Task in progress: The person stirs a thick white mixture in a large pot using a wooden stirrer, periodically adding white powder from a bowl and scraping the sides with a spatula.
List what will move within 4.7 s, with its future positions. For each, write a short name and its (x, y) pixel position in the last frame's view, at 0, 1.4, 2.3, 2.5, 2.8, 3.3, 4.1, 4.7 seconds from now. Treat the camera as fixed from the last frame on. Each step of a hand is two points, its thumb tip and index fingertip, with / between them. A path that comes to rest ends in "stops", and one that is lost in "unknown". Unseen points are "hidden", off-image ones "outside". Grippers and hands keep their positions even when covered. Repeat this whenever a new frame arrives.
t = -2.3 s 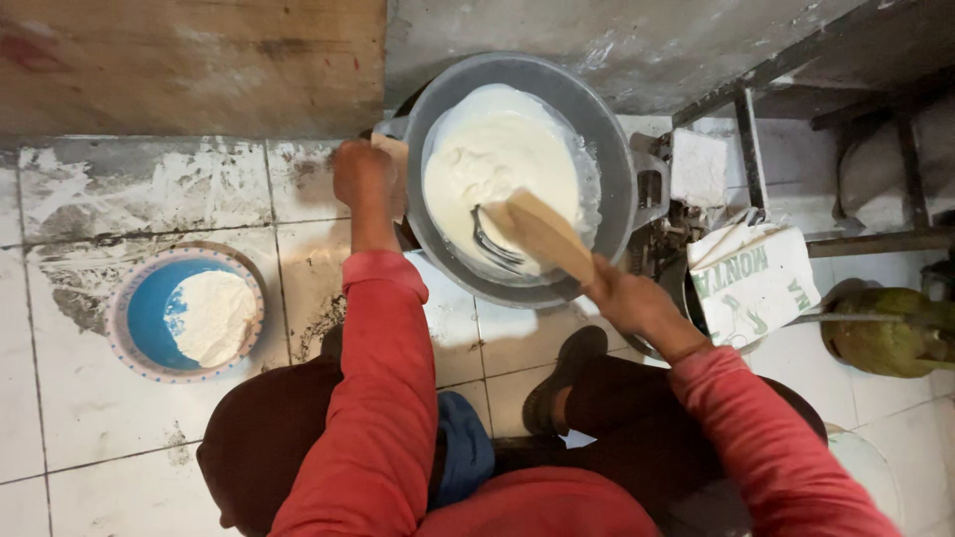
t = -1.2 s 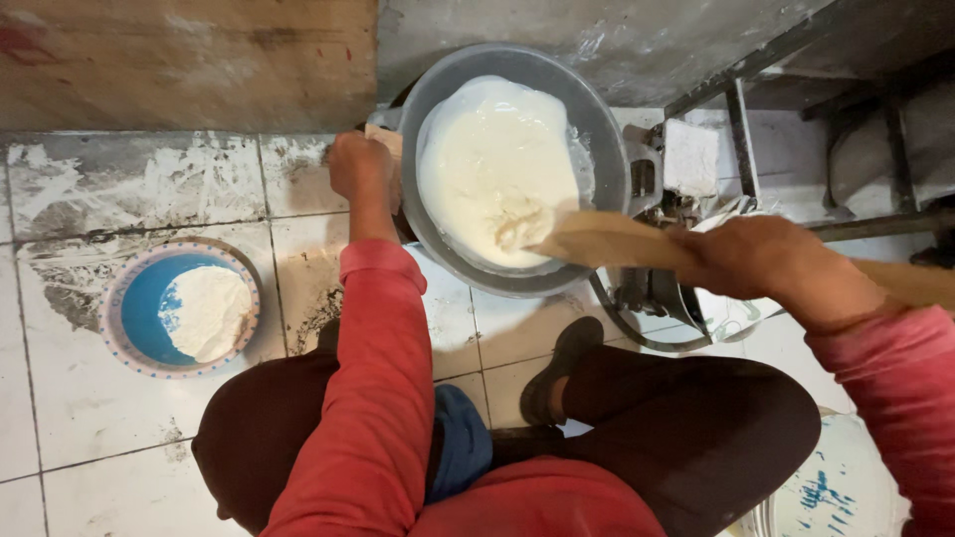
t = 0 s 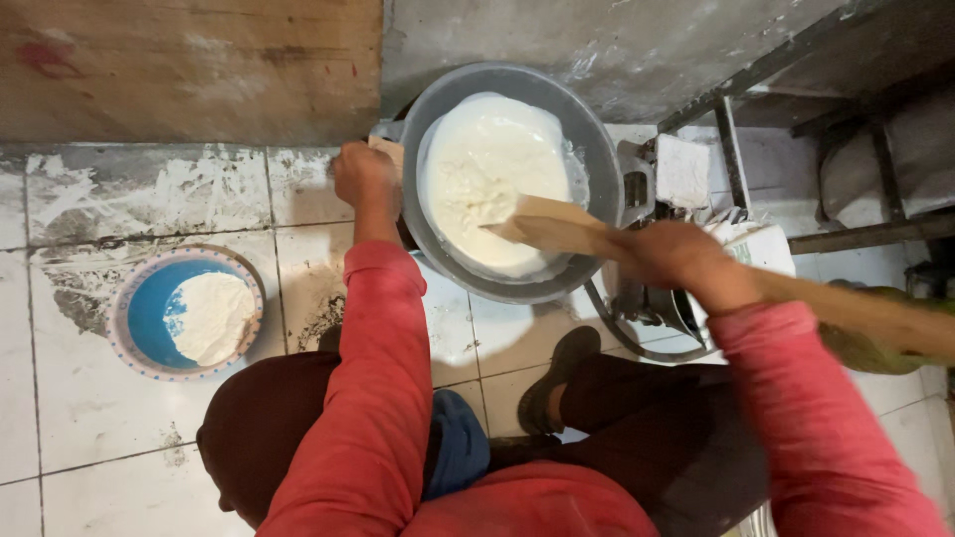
long wooden stirring paddle: (657, 260) (636, 262) (592, 278) (598, 273) (616, 298) (593, 352) (330, 247) (343, 270)
left hand: (371, 149)/(369, 153) (367, 147)/(366, 152) (369, 153)/(364, 157) (369, 151)/(362, 157) (361, 153)/(353, 151) (373, 111)/(340, 89) outside/(32, 173) (96, 252)/(101, 240)
right hand: (627, 265)/(604, 230) (603, 277)/(583, 235) (569, 295)/(570, 252) (564, 261)/(568, 227) (580, 285)/(574, 242) (562, 338)/(552, 282) (394, 226)/(396, 195) (383, 244)/(369, 246)

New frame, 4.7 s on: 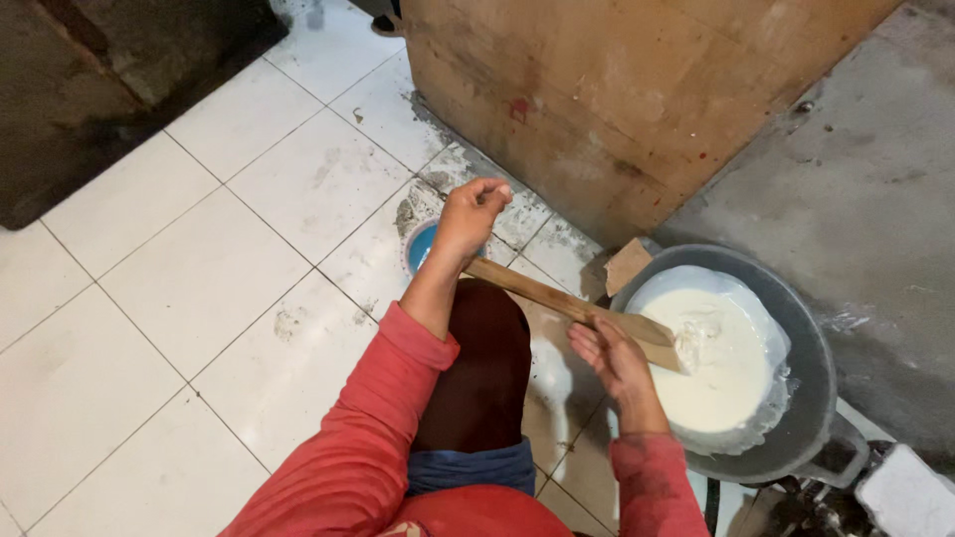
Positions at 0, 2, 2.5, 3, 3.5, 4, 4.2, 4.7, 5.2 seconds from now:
long wooden stirring paddle: (570, 306) (605, 332) (558, 309) (529, 294) (525, 333) (518, 358) (515, 356) (527, 354) (538, 360)
blue plastic spatula: hidden hidden (736, 449) (773, 440) (740, 418) (667, 345) (669, 345) (683, 398) (680, 351)
right hand: (601, 322)/(590, 318) (775, 536)/(783, 508) (749, 478)/(728, 444) (761, 492)/(753, 474) (738, 444)/(740, 436) (668, 363)/(673, 351) (667, 372)/(671, 356) (696, 422)/(696, 411) (680, 373)/(671, 381)

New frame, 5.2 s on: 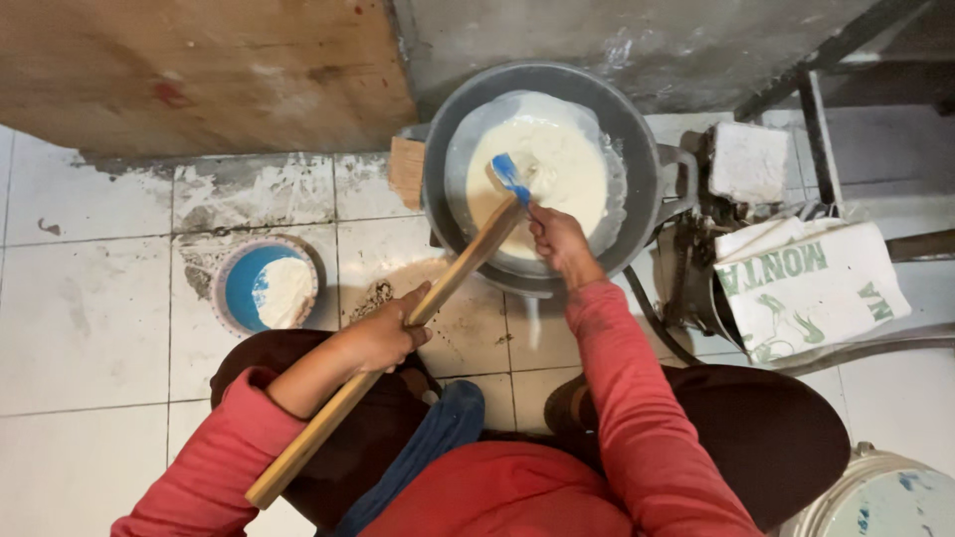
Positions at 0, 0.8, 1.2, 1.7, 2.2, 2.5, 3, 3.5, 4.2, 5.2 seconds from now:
long wooden stirring paddle: (412, 318) (411, 319) (413, 321) (408, 317) (393, 316) (394, 308) (398, 314) (399, 319) (406, 297) (406, 304)
blue plastic spatula: (518, 188) (564, 201) (543, 194) (581, 164) (522, 205) (540, 177) (549, 175) (566, 165) (579, 214) (609, 200)
left hand: (429, 335)/(428, 283) (423, 334)/(421, 269) (417, 341)/(417, 277) (418, 334)/(414, 277) (406, 312)/(424, 290) (404, 315)/(425, 288) (410, 316)/(429, 293) (407, 329)/(427, 298) (414, 313)/(419, 255) (423, 315)/(427, 244)
right hand: (533, 204)/(532, 217) (587, 223)/(586, 218) (569, 212)/(568, 208) (593, 186)/(597, 184) (540, 223)/(540, 216) (562, 197)/(560, 190) (564, 199)/(567, 196) (575, 186)/(574, 187) (595, 220)/(593, 227) (620, 219)/(619, 208)

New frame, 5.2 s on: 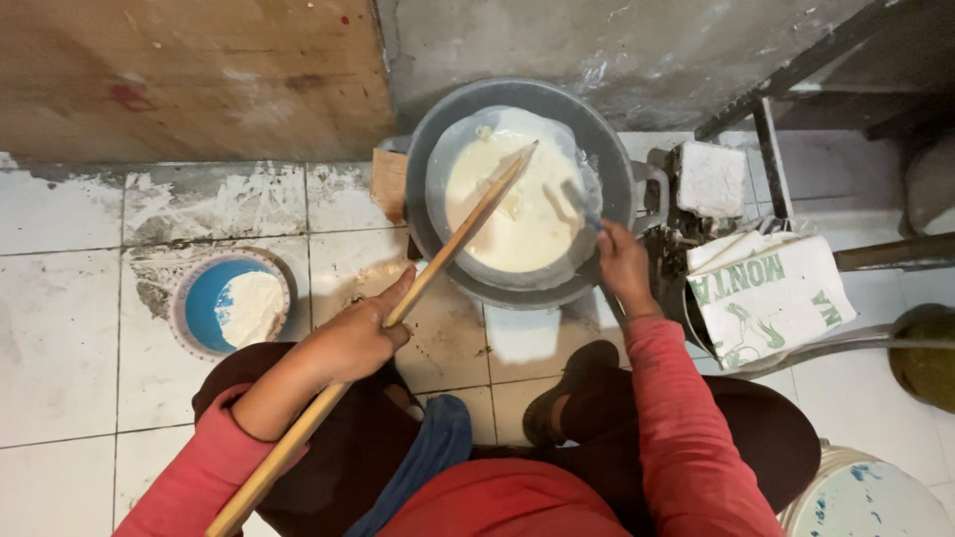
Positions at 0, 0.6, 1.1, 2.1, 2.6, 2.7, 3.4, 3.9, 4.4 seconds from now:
long wooden stirring paddle: (391, 318) (409, 339) (405, 322) (416, 305) (467, 275) (474, 278) (461, 326) stops
blue plastic spatula: (586, 213) (572, 182) (567, 204) (507, 236) (519, 228) (548, 239) (484, 191) (457, 184) (383, 182)
white bucket with blue paint marks: (861, 497) (861, 497) (861, 497) (861, 497) (861, 497) (861, 497) outside (815, 524) (751, 495)
left hand: (412, 330)/(416, 257) (404, 373)/(426, 299) (405, 352)/(422, 281) (427, 361)/(432, 291) (501, 284)/(517, 284) (523, 280)/(542, 280) (482, 215)/(494, 220) (453, 209)/(464, 213) (391, 199)/(399, 199)
right hand: (598, 232)/(596, 221) (584, 201)/(584, 197) (579, 225)/(576, 224) (522, 278)/(519, 264) (515, 298)/(531, 279) (538, 307)/(552, 289) (801, 472)/(818, 475) (736, 472)/(729, 465) (712, 419)/(692, 411)

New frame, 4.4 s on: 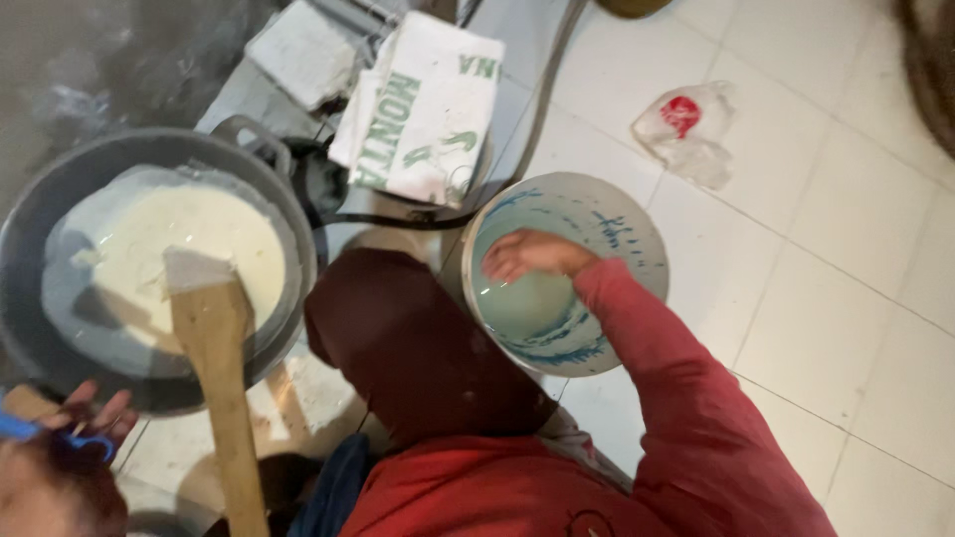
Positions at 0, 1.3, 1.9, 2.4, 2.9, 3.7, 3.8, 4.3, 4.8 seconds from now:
long wooden stirring paddle: (228, 418) (228, 418) (228, 418) (228, 418) (228, 418) (228, 418) (228, 418) (228, 418) (248, 452)
blue plastic spatula: (22, 428) outside outside outside outside (73, 371) (125, 359) (153, 316) (158, 274)
left hand: (55, 427)/(70, 413) outside/(17, 464) outside outside outside/(1, 480) (125, 413)/(154, 388) (160, 395)/(186, 369) (220, 340)/(238, 316) (217, 418)/(171, 401)
right hand: (495, 255)/(484, 262) (571, 222)/(568, 211) (332, 102)/(314, 103) (99, 168)/(107, 174) (219, 187)/(214, 177) (539, 249)/(531, 215) (537, 220)/(537, 181) (225, 367)/(229, 341) (227, 307)/(218, 292)

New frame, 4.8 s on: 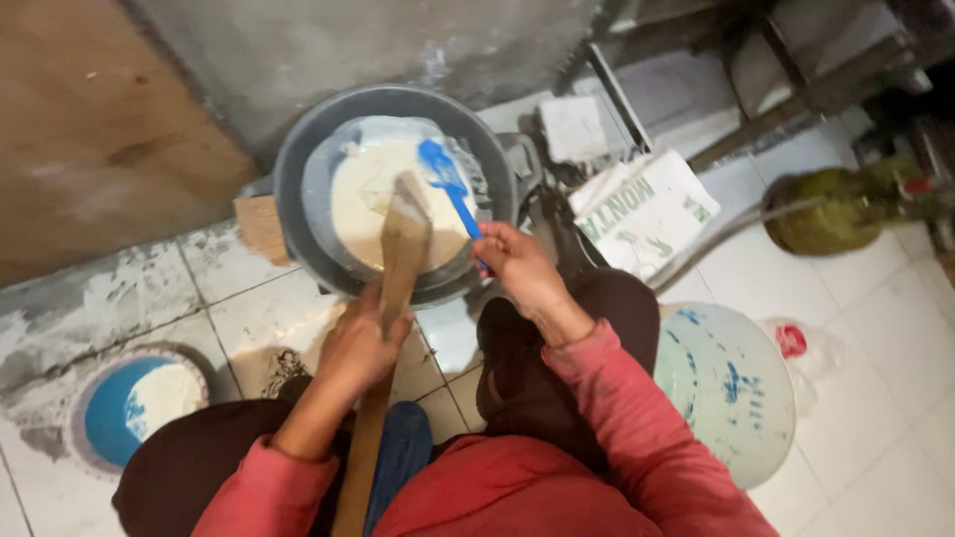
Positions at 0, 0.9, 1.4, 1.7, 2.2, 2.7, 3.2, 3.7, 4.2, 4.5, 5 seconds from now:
long wooden stirring paddle: (382, 358) (370, 341) (354, 336) (363, 333) (366, 336) (364, 334) (305, 372) (309, 373) (319, 370) (322, 365) (300, 356)
blue plastic spatula: (455, 194) (725, 375) (728, 368) (698, 370) (717, 365) (752, 364) (656, 173) (372, 183) (385, 202) (393, 203) (404, 204)
left hand: (406, 316)/(372, 281) (381, 363)/(336, 316) (367, 373)/(320, 328) (371, 376)/(344, 349) (378, 365)/(325, 338) (383, 339)/(343, 324) (346, 344)/(343, 339) (343, 362)/(309, 312) (349, 359)/(322, 311) (353, 354)/(324, 305) (330, 335)/(301, 287)
right hand: (477, 246)/(474, 232) (756, 402)/(745, 399) (745, 398)/(744, 376) (719, 388)/(713, 371) (743, 390)/(740, 374) (775, 401)/(772, 380) (672, 201)/(663, 187) (422, 209)/(396, 186) (432, 225)/(405, 210) (439, 226)/(413, 211) (455, 234)/(424, 216)

